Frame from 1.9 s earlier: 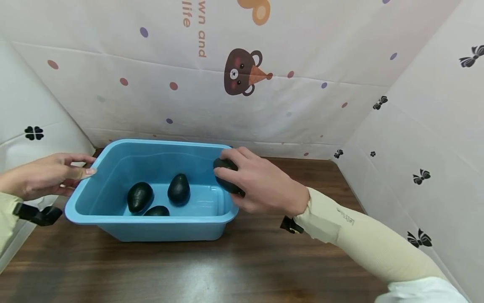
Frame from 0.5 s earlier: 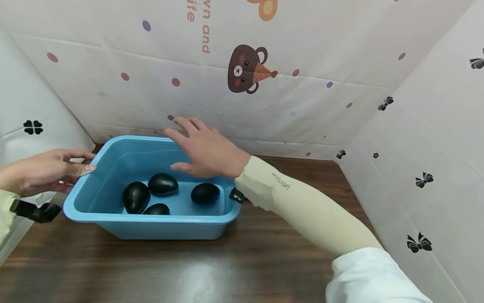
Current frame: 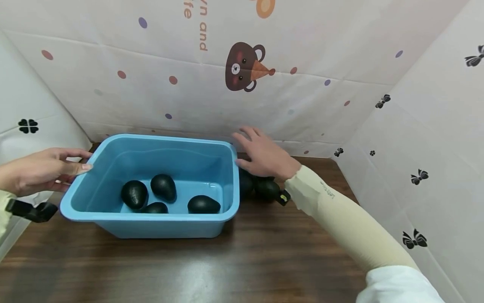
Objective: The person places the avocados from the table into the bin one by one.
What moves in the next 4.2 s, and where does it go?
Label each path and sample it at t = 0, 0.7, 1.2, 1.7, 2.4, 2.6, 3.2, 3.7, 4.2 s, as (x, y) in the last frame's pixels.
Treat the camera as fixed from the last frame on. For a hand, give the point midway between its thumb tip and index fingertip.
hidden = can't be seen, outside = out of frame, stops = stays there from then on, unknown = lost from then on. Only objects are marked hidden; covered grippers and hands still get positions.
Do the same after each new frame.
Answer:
dark green avocado: (267, 189) (264, 189) (263, 190) (264, 189) (270, 178) (271, 176) (258, 168) (229, 169) (212, 170)
right hand: (233, 149) (263, 189) (262, 193) (263, 191) (267, 182) (266, 179) (255, 171) (224, 172) (207, 173)

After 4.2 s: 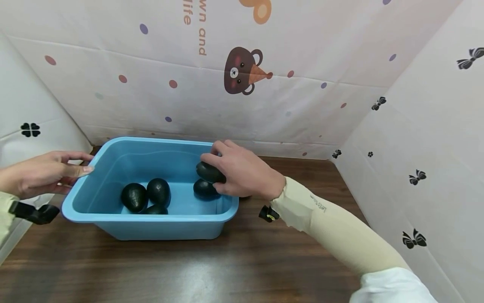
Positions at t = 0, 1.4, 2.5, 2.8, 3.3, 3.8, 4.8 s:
dark green avocado: (212, 172) (183, 177) (184, 192) stops
right hand: (207, 175) (175, 162) (262, 162) (263, 170) (263, 170) (269, 170) (257, 173)

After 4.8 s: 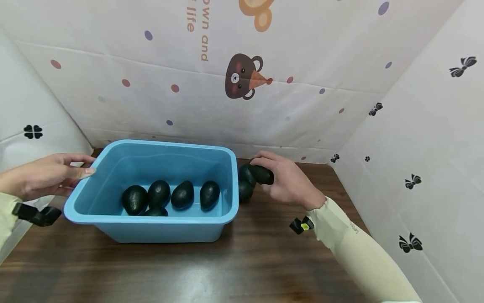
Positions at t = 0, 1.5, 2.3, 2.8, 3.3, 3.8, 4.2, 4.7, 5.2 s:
dark green avocado: (262, 175) (127, 190) (132, 213) stops
dark green avocado: (244, 191) (244, 191) (244, 191) (243, 190) (244, 191) (245, 187) (249, 182) (253, 175) (222, 182)
right hand: (256, 176) (118, 183) (235, 151) (235, 189) (237, 194) (242, 189) (249, 184) (251, 178) (219, 185)

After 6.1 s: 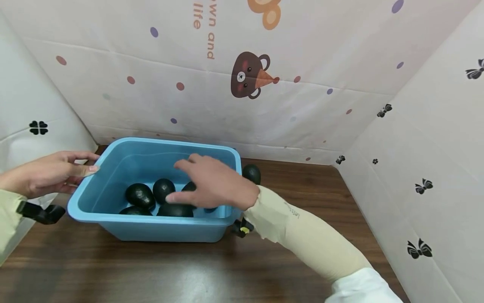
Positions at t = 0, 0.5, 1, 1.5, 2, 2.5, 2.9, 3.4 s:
dark green avocado: (177, 210) (210, 211) stops
dark green avocado: (251, 175) (251, 175) (249, 174) (248, 173) (248, 174) (254, 173) (260, 166) (232, 164)
right hand: (173, 182) (240, 144) (246, 173) (246, 173) (246, 173) (251, 175) (256, 166) (230, 163)

